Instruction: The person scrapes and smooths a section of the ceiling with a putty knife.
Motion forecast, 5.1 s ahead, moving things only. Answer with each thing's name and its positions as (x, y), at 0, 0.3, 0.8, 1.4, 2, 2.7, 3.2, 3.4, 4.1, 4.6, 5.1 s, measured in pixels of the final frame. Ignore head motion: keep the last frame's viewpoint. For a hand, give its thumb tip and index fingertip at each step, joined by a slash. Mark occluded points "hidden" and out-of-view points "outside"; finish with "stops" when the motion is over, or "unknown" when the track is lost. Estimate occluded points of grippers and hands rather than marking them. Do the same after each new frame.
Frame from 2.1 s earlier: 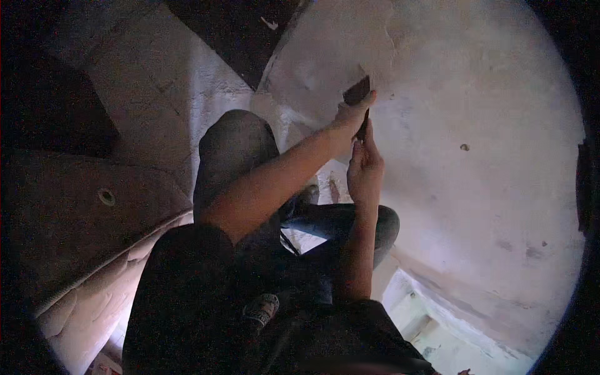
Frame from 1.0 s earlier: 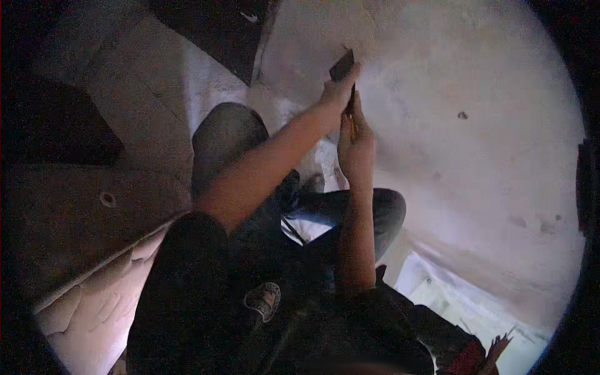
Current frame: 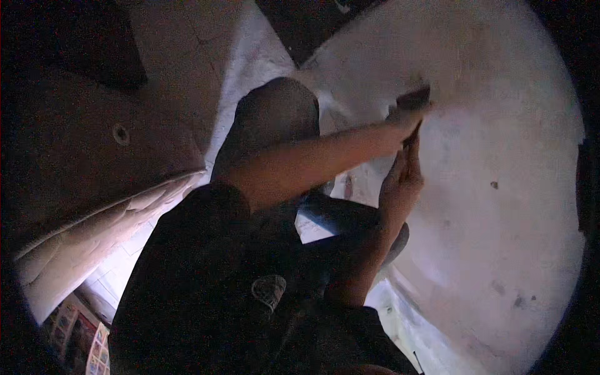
putty knife with yellow handle: (412, 127) (406, 119) (405, 123) (406, 111) (400, 110) (404, 110) (397, 135) (369, 154) (340, 164) stops
left hand: (432, 100)/(410, 100) (416, 89)/(406, 101) (420, 97)/(407, 113) (423, 93)/(409, 109) (419, 89)/(413, 108) (418, 91)/(407, 105) (417, 105)/(391, 90) (398, 119)/(395, 69) (373, 111)/(396, 69) (378, 118)/(401, 71) (378, 115)/(404, 71)
right hand: (401, 149)/(413, 134) (400, 141)/(413, 125) (400, 143)/(413, 128) (400, 140)/(415, 123) (390, 142)/(404, 126) (390, 142)/(409, 124) (390, 168)/(405, 153) (366, 184)/(371, 174) (343, 178)/(343, 175) stops

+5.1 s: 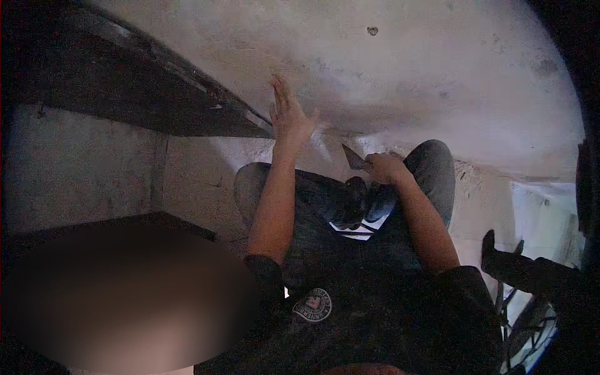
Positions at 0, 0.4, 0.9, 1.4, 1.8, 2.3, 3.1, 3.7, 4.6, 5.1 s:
putty knife with yellow handle: (358, 162) (357, 162) (358, 162) (358, 163) (354, 146) (390, 203) (417, 255) (415, 259) (410, 257) (409, 257)
left hand: (317, 110)/(279, 76) (316, 110)/(278, 76) (318, 111)/(278, 78) (317, 112)/(278, 78) (307, 114)/(273, 81) (285, 131)/(268, 95) unknown
right hand: (366, 169)/(371, 166) (370, 173)/(372, 164) (366, 169)/(371, 166) (370, 172)/(373, 166) (366, 158)/(369, 152) (490, 214)/(489, 208) (413, 264)/(411, 266) (410, 267)/(407, 268) (405, 267)/(402, 268) (404, 267)/(402, 268)

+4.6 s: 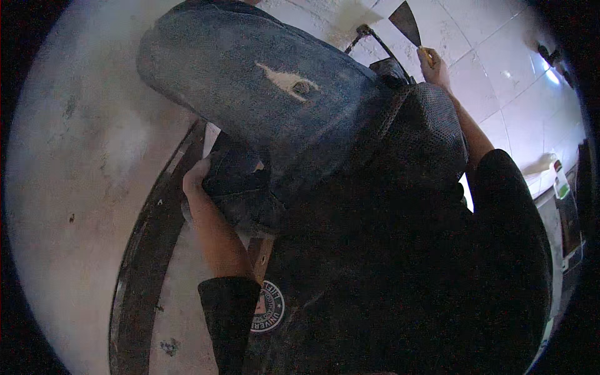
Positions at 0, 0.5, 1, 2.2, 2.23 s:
right hand: (418, 51)/(422, 52) (418, 52)/(421, 52) (417, 53)/(420, 52) outside outside

